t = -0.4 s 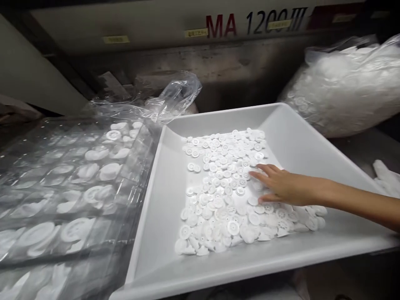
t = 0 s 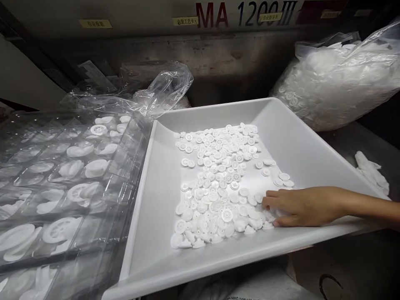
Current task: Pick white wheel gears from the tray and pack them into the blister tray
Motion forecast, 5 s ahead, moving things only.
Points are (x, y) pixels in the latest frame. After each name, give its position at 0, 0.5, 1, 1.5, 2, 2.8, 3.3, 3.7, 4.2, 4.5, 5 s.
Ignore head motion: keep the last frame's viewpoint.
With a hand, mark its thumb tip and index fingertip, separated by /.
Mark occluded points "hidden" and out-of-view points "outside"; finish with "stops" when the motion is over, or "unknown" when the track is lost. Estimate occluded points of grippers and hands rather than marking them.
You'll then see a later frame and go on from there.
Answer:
handful of white wheel gears: (273, 213) (278, 212) (264, 185) (235, 193) (236, 196) (243, 198) stops
right hand: (275, 222)/(268, 216) (276, 224)/(275, 227) (243, 210)/(239, 200) (230, 203)/(217, 168) (240, 185)/(225, 177) (251, 181)/(246, 182) (253, 190)/(246, 190) (253, 177)/(248, 173) (249, 173)/(245, 175) (247, 175)/(238, 163) (250, 156)/(256, 148)

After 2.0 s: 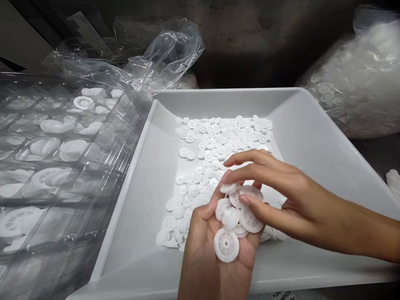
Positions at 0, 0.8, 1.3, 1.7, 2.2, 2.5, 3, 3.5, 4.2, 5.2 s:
handful of white wheel gears: (236, 217) (246, 224) (246, 224) (245, 221) (244, 220) (245, 220) (248, 222) (243, 220) (240, 219) (243, 222)
left hand: (218, 194)/(222, 179) (224, 195)/(238, 169) (224, 197)/(237, 169) (221, 197)/(237, 171) (217, 197)/(236, 171) (219, 197)/(236, 169) (218, 197)/(236, 171) (218, 197)/(234, 172) (219, 197)/(228, 170) (220, 199)/(234, 171)
right hand: (245, 204)/(226, 188) (261, 204)/(253, 203) (262, 216)/(252, 211) (264, 195)/(257, 187) (258, 188)/(252, 186) (255, 190)/(245, 170) (265, 168)/(279, 160) (248, 185)/(254, 185) (252, 209)/(258, 200) (264, 204)/(257, 197)

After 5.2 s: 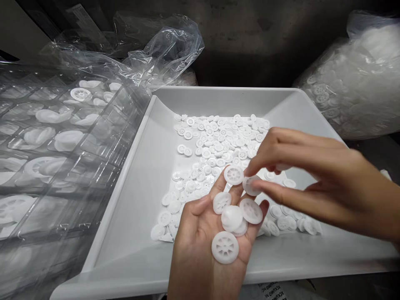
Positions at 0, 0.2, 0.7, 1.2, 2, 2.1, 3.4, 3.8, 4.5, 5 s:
handful of white wheel gears: (236, 212) (240, 221) (243, 214) (235, 209) (226, 206) (226, 206) (223, 204) (227, 210) (222, 202) (223, 202)
left hand: (215, 190)/(229, 164) (223, 188)/(238, 159) (221, 188)/(234, 159) (217, 185)/(236, 160) (204, 190)/(211, 163) (205, 191)/(211, 165) (205, 189)/(215, 167) (209, 188)/(219, 163) (203, 193)/(206, 167) (198, 190)/(208, 168)
right hand: (256, 193)/(250, 187) (240, 204)/(237, 208) (243, 190)/(235, 183) (261, 226)/(261, 223) (268, 207)/(282, 228) (266, 207)/(274, 224) (260, 171)/(252, 192) (241, 216)/(235, 211) (239, 196)/(251, 203) (256, 176)/(269, 185)

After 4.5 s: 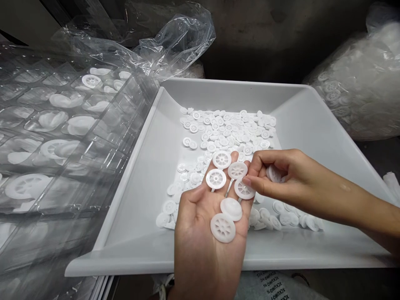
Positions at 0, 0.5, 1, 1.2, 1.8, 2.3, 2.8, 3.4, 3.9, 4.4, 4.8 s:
handful of white wheel gears: (229, 192) (229, 192) (235, 192) (240, 194) (240, 194) (239, 194) (239, 194) (239, 194) (240, 195) (240, 194) (236, 190)
left hand: (210, 181)/(212, 158) (206, 178)/(214, 159) (213, 172)/(226, 147) (223, 178)/(231, 152) (241, 191)/(233, 155) (228, 186)/(230, 151) (228, 180)/(232, 153) (229, 176)/(239, 152) (225, 176)/(243, 148) (223, 177)/(241, 150) (222, 181)/(241, 158)
right hand: (246, 186)/(258, 193) (267, 164)/(278, 174) (251, 211)/(252, 208) (245, 199)/(241, 201) (252, 214)/(243, 204) (255, 211)/(245, 194) (252, 211)/(247, 198) (251, 207)/(243, 193) (249, 209)/(240, 195) (249, 209)/(243, 193) (261, 240)/(254, 246)

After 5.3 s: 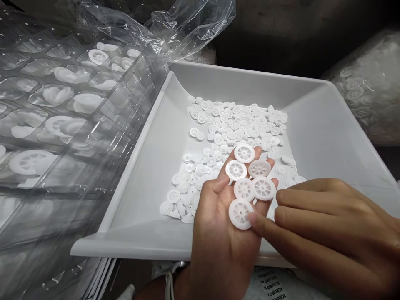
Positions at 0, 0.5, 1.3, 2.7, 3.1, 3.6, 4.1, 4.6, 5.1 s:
handful of white wheel gears: (248, 183) (247, 182) (249, 180) (250, 173) (257, 175) (268, 184) (264, 184) stops
left hand: (228, 167)/(245, 142) (238, 172)/(254, 154) (243, 177)/(248, 150) (241, 174)/(238, 151) (232, 167)/(247, 142) (245, 174)/(259, 148) (239, 175)/(248, 147) (242, 175)/(251, 147) (241, 172)/(259, 144)
right hand: (282, 235)/(280, 255) (276, 236)/(266, 244) (274, 240)/(248, 232) unknown

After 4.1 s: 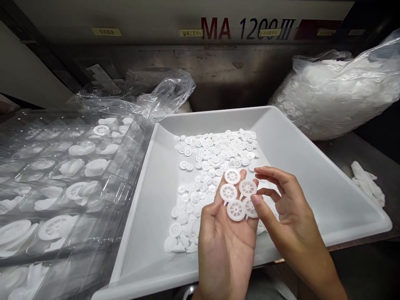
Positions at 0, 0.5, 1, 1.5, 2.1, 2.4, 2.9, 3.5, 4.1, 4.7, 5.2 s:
handful of white wheel gears: (239, 195) (240, 195) (239, 194) (240, 194) (241, 195) (241, 195) (274, 185) (272, 209) (268, 213) (271, 208) (271, 206)
left hand: (220, 193)/(224, 170) (221, 193)/(226, 169) (220, 191)/(229, 167) (219, 190)/(230, 168) (220, 189)/(233, 166) (220, 188)/(233, 165) (303, 223)/(287, 179) (263, 207)/(252, 175) (262, 210)/(247, 181) (257, 201)/(252, 164) (246, 208)/(251, 189)
right hand: (255, 196)/(260, 172) (254, 204)/(259, 171) (249, 202)/(245, 180) (248, 203)/(247, 179) (250, 204)/(250, 177) (252, 204)/(255, 173) (283, 182)/(254, 155) (295, 180)/(260, 155) (295, 182)/(264, 158) (289, 183)/(269, 164) (288, 181)/(268, 161)

